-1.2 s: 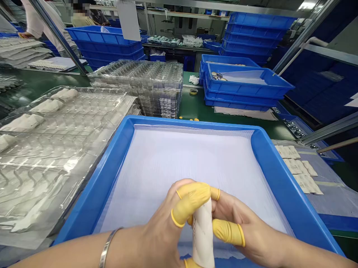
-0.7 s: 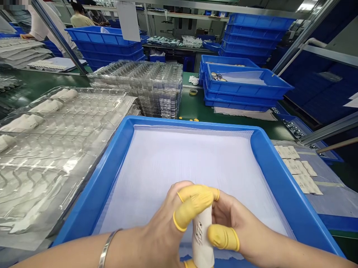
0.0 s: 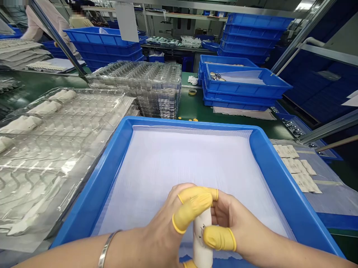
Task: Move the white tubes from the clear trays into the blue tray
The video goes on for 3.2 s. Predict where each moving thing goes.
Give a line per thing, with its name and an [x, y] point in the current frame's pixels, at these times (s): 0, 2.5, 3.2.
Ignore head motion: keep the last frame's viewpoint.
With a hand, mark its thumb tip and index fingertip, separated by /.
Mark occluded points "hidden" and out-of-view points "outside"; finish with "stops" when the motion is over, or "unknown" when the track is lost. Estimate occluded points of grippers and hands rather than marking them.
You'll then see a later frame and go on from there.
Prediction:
white tube: [202, 238] [195, 217] [196, 218]
left hand: [200, 262]/[211, 199] [200, 221]/[200, 195] [198, 219]/[205, 199]

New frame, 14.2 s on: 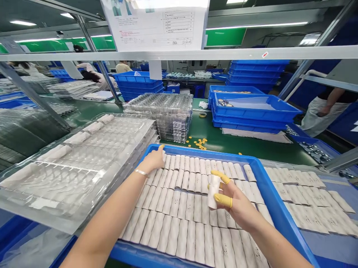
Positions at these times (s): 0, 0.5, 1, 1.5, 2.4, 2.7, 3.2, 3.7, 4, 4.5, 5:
white tube: [163, 157] [202, 183] [198, 180] [198, 183] [196, 175] [209, 185] [196, 180] [195, 178] [197, 179] stops
white tube: [214, 191] [211, 182] [206, 180] [208, 181] [228, 184] [222, 177] [204, 181] [203, 181] [205, 179] [209, 180] [207, 181]
left hand: [170, 160]/[169, 154] [202, 190]/[206, 171] [197, 181]/[200, 167] [195, 190]/[198, 174] [196, 172]/[192, 164] [208, 179]/[208, 176] [197, 181]/[195, 164] [197, 186]/[195, 166] [198, 188]/[197, 166] [198, 182]/[200, 164] [196, 180]/[198, 164]
right hand: [213, 191]/[211, 173] [215, 183]/[210, 168] [210, 181]/[206, 167] [209, 185]/[207, 172] [227, 188]/[229, 179] [225, 179]/[229, 178] [207, 180]/[206, 170] [206, 182]/[204, 168] [208, 180]/[208, 166] [211, 182]/[211, 167] [212, 179]/[209, 168]

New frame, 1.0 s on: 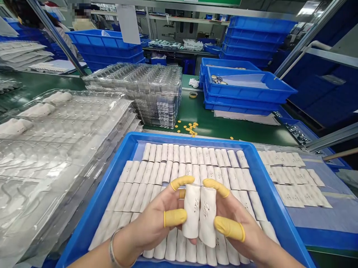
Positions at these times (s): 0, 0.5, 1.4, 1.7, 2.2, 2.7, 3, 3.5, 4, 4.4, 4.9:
white tube: [192, 211] [192, 209] [187, 190] [210, 209] [188, 206] [187, 202] [191, 205] [197, 205] stops
white tube: [208, 216] [210, 214] [246, 213] [234, 198] [202, 205] [201, 207] [204, 205] [211, 205] [207, 205] stops
left hand: [190, 213]/[195, 181] [187, 220]/[192, 195] [188, 186]/[181, 170] [208, 199]/[207, 192] [191, 211]/[186, 171] [190, 221]/[187, 176] [192, 225]/[189, 176] [193, 212]/[195, 175] [189, 206]/[192, 174] [192, 217]/[192, 179] [190, 206]/[193, 177]
right hand: [217, 221]/[205, 183] [214, 224]/[207, 192] [245, 223]/[246, 202] [242, 209]/[244, 198] [209, 210]/[203, 180] [206, 212]/[202, 178] [211, 210]/[208, 176] [217, 213]/[212, 176] [215, 203]/[208, 176] [214, 209]/[209, 177] [216, 206]/[210, 178]

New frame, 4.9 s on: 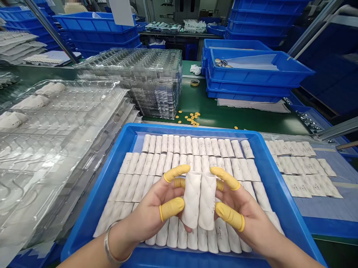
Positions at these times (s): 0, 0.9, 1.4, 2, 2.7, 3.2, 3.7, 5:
white tube: [192, 199] [191, 197] [190, 200] [190, 198] [187, 207] [186, 211] [183, 208] [184, 206]
white tube: [208, 201] [207, 200] [205, 201] [205, 198] [206, 208] [206, 210] [204, 212] [203, 202]
left hand: [186, 202]/[190, 168] [190, 209]/[189, 167] [186, 202]/[188, 166] [186, 203]/[193, 173] [184, 218]/[196, 183] [179, 221]/[196, 191] [178, 222]/[190, 188] [185, 212]/[187, 172]
right hand: [218, 203]/[212, 168] [217, 201]/[211, 169] [216, 198]/[210, 169] [209, 203]/[205, 175] [205, 210]/[202, 193] [207, 211]/[199, 194] [206, 211]/[198, 195] [205, 211]/[207, 179]

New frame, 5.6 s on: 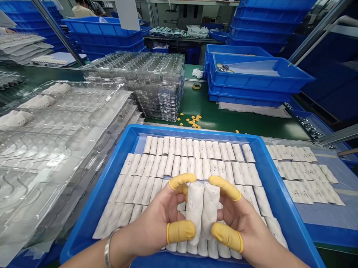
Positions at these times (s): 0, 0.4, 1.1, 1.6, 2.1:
white tube: [195, 212] [194, 208] [194, 209] [194, 210] [194, 204]
left hand: [194, 233]/[194, 179] [188, 217]/[191, 174] [187, 207]/[191, 174] [191, 220]/[194, 176] [190, 208]/[192, 172]
right hand: [217, 224]/[211, 179] [221, 210]/[216, 175] stops

